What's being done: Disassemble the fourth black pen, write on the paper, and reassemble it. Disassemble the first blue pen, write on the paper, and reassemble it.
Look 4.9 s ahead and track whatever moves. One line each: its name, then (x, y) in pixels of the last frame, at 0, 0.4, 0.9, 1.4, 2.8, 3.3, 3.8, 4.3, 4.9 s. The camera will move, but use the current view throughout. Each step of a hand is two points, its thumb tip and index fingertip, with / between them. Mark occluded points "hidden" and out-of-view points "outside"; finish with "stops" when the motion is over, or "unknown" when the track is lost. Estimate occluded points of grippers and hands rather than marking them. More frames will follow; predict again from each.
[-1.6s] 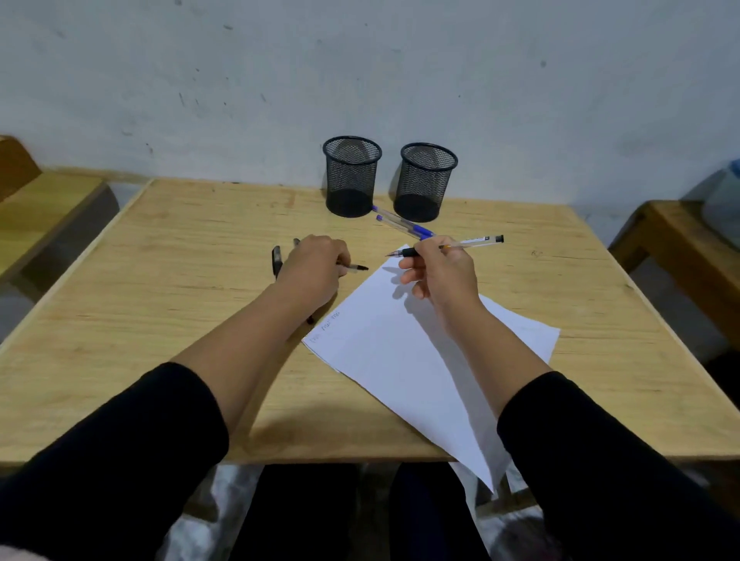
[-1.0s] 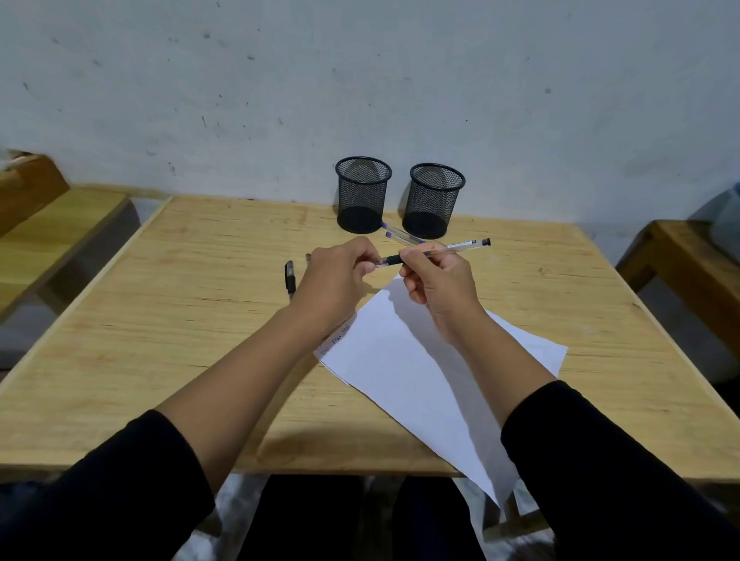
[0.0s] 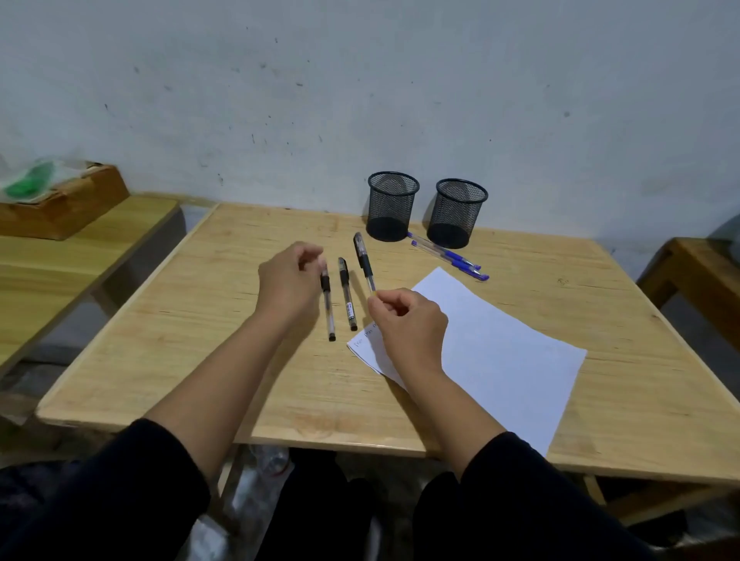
black pen: (370, 278) (358, 278) (349, 291) (358, 298) stops
black pen cap: (360, 244) (352, 254) (346, 268) hidden (346, 267) stops
blue pen: (445, 251) (445, 251) (445, 251) (445, 251) (471, 240) (441, 229) (456, 248) (464, 258) (491, 269)
blue pen cap: (471, 265) (471, 265) (471, 265) (471, 265) hidden (408, 202) (403, 240) (412, 245) (388, 264)
left hand: (320, 255)/(322, 247) (305, 291)/(302, 286) (305, 291)/(302, 285) (347, 269)/(339, 261) (453, 247)/(448, 241) (441, 230)/(444, 235) (395, 242)/(399, 234) (401, 242)/(409, 236) (381, 254)/(386, 255)
right hand: (377, 296)/(371, 294) (370, 295)/(364, 302) (356, 294)/(359, 308) (409, 273)/(411, 270) (484, 247)/(480, 249) (443, 253)/(445, 246) (446, 250)/(449, 242) (442, 252)/(438, 252) (464, 262)/(463, 269)

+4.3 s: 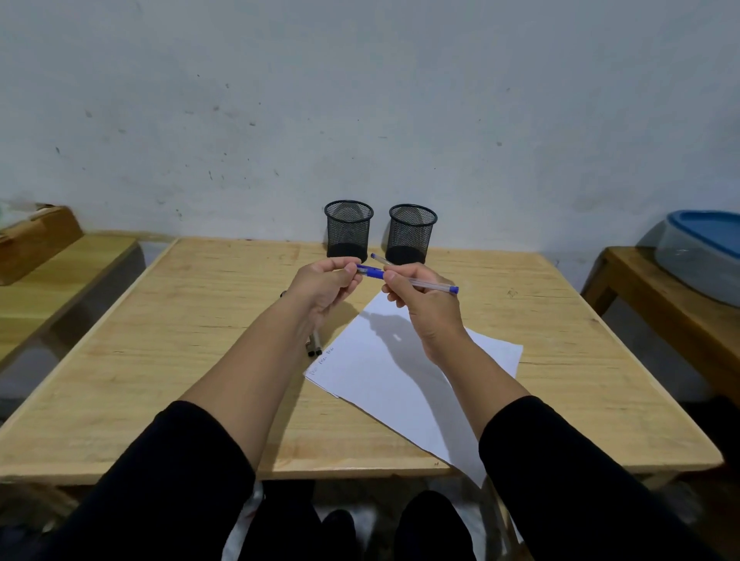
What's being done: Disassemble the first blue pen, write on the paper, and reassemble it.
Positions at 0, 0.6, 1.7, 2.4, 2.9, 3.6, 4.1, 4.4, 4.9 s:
blue pen: (405, 280) (434, 291) (433, 320) (399, 322) (399, 323) (405, 318) (435, 286) (433, 283) (424, 279)
blue pen cap: (362, 270) (346, 288) (354, 295) (354, 295) (354, 295) (354, 295) (354, 295) (357, 296) (379, 291)
left hand: (353, 267)/(359, 261) (339, 279)/(344, 279) (357, 373)/(356, 367) (355, 373)/(355, 369) (355, 373)/(354, 371) (355, 370)/(355, 366) (348, 294)/(360, 280) (346, 292)/(353, 290) (368, 290)/(379, 289)
right hand: (389, 275)/(385, 275) (414, 283)/(413, 289) (403, 324)/(400, 321) (380, 339)/(375, 348) (378, 341)/(376, 348) (382, 331)/(379, 340) (410, 284)/(402, 289) (413, 282)/(409, 285) (402, 282)/(403, 286)

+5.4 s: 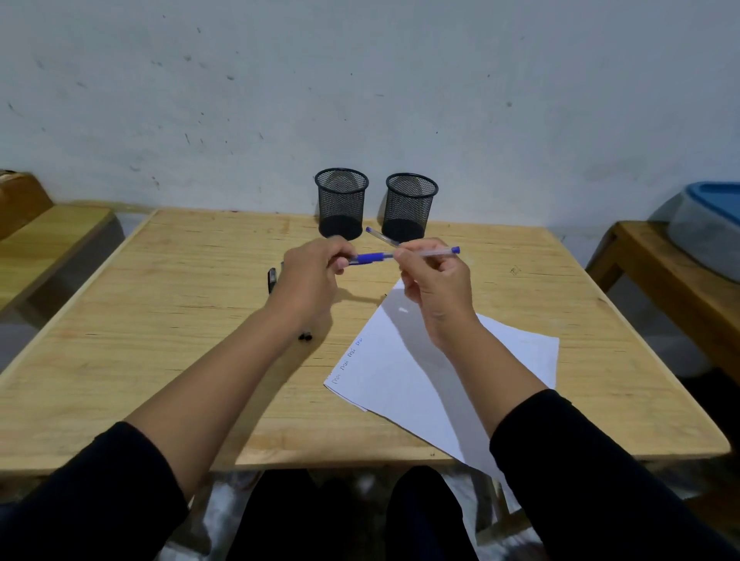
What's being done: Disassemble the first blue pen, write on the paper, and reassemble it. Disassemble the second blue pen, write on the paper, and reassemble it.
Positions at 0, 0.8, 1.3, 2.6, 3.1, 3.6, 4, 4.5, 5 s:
blue pen: (400, 254) (340, 286) (339, 291) (362, 294) stops
blue pen: (385, 239) (385, 239) (385, 239) (403, 242) (414, 237) (382, 236) (362, 249) (388, 261) (481, 249)
blue pen cap: (355, 260) (334, 258) (338, 265) (356, 263) stops
blue pen cap: (419, 263) (419, 263) (419, 263) (427, 258) (395, 238) (352, 212) (309, 246) (333, 264) (302, 241)
left hand: (336, 256)/(354, 256) (255, 304)/(244, 292) (254, 304)/(245, 292) (401, 248)/(407, 243) (410, 239)/(406, 227) (369, 223)/(372, 222) (317, 238)/(317, 244) (336, 258)/(344, 254) (301, 239)/(307, 237)
right hand: (394, 254)/(399, 255) (352, 288)/(354, 296) (351, 292)/(359, 298) (429, 260)/(432, 265) (423, 240)/(421, 239) (392, 249)/(401, 234) (376, 251)/(379, 247) (368, 258)/(364, 261) (457, 242)/(456, 244)

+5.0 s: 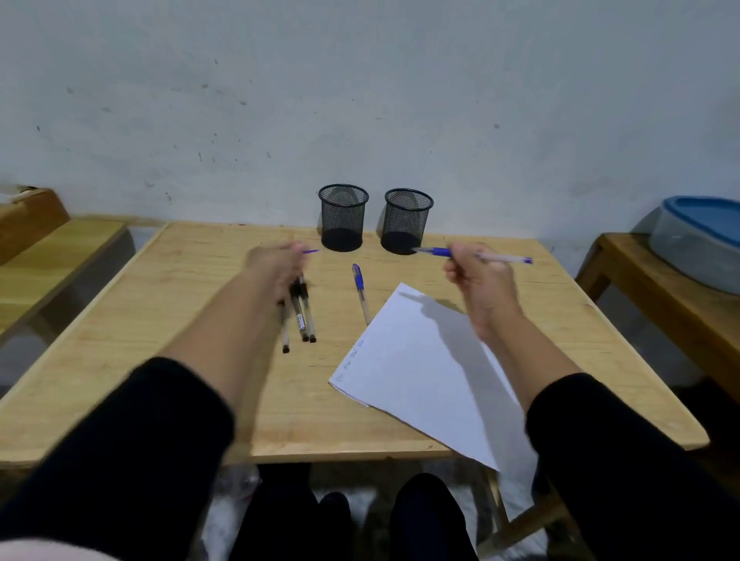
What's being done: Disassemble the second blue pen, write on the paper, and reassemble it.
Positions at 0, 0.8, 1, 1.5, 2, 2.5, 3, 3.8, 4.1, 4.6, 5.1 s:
blue pen: (472, 256) (443, 280) (435, 285) (435, 314) (414, 310) (411, 314) (415, 312) (429, 277) (425, 279) (422, 268) (422, 277)
blue pen cap: (306, 251) (343, 285) (343, 286) (340, 288) (340, 288) (340, 288) (340, 288) (340, 288) (345, 290) (360, 273) (372, 281)
left hand: (306, 249)/(311, 247) (345, 271)/(350, 268) (343, 272)/(345, 256) (368, 354)/(366, 339) (369, 356)/(364, 338) (369, 356)/(364, 336) (369, 356)/(364, 337) (330, 283)/(344, 270) (334, 284)/(343, 282) (349, 274)/(358, 270) (359, 276)/(372, 275)
right hand: (450, 250)/(449, 251) (424, 275)/(420, 277) (417, 279)/(406, 278) (406, 316)/(402, 318) (386, 326)/(385, 335) (385, 332)/(384, 339) (388, 328)/(388, 335) (401, 277)/(392, 281) (401, 277)/(397, 281) (390, 266)/(393, 269) (391, 274)/(394, 280)

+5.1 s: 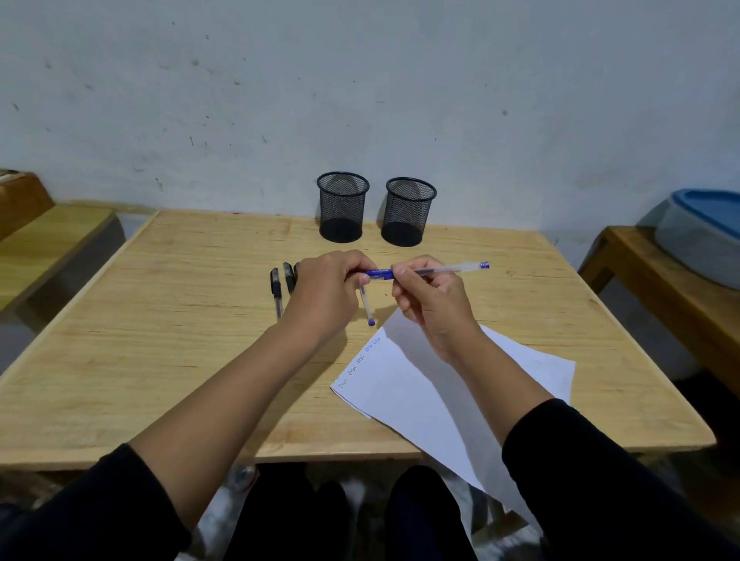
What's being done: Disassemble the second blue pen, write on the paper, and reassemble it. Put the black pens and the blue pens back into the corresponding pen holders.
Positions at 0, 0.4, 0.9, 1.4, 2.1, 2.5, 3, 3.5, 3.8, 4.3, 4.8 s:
black pen: (304, 301) (304, 301) (304, 301) (304, 301) (304, 301) (304, 301) (303, 264) (302, 245) (312, 149) (338, 91) (341, 123)
black pen cap: (300, 272) (300, 272) (300, 272) (300, 272) (300, 272) (300, 272) (303, 251) (307, 230) (312, 131) (331, 74) (335, 111)
pair of black pens: (283, 290) (283, 290) (283, 290) (283, 290) (283, 290) (283, 290) (288, 265) (293, 239) (304, 141) (336, 80) (339, 113)
blue pen: (365, 301) (365, 301) (365, 301) (365, 301) (365, 301) (365, 301) (353, 266) (360, 253) (378, 176) (393, 115) (393, 146)
blue pen: (427, 271) (412, 275) (401, 296) (391, 285) (375, 287) (373, 282) (360, 266) (368, 255) (388, 180) (401, 121) (401, 151)
blue pen cap: (357, 265) (357, 265) (357, 265) (357, 265) (357, 265) (357, 265) (348, 260) (353, 244) (374, 166) (389, 107) (388, 138)
blue pen cap: (375, 274) (358, 275) (370, 267) (380, 259) (368, 263) (368, 263) (355, 260) (362, 244) (382, 167) (396, 109) (396, 141)
left hand: (360, 269)/(374, 268) (350, 268)/(365, 268) (356, 257)/(370, 250) (357, 306)/(351, 292) (352, 308)/(350, 297) (317, 288)/(287, 269) (303, 272)/(298, 250) (310, 245)/(299, 215) (319, 157)/(300, 123) (342, 96)/(319, 67) (344, 130)/(326, 105)
right hand: (394, 267)/(398, 274) (407, 277)/(408, 275) (417, 314)/(410, 301) (401, 299)/(393, 300) (376, 288)/(376, 302) (361, 273)/(377, 256) (356, 266)/(367, 249) (360, 256)/(361, 243) (382, 186)/(381, 169) (394, 125)/(399, 106) (392, 154)/(395, 141)

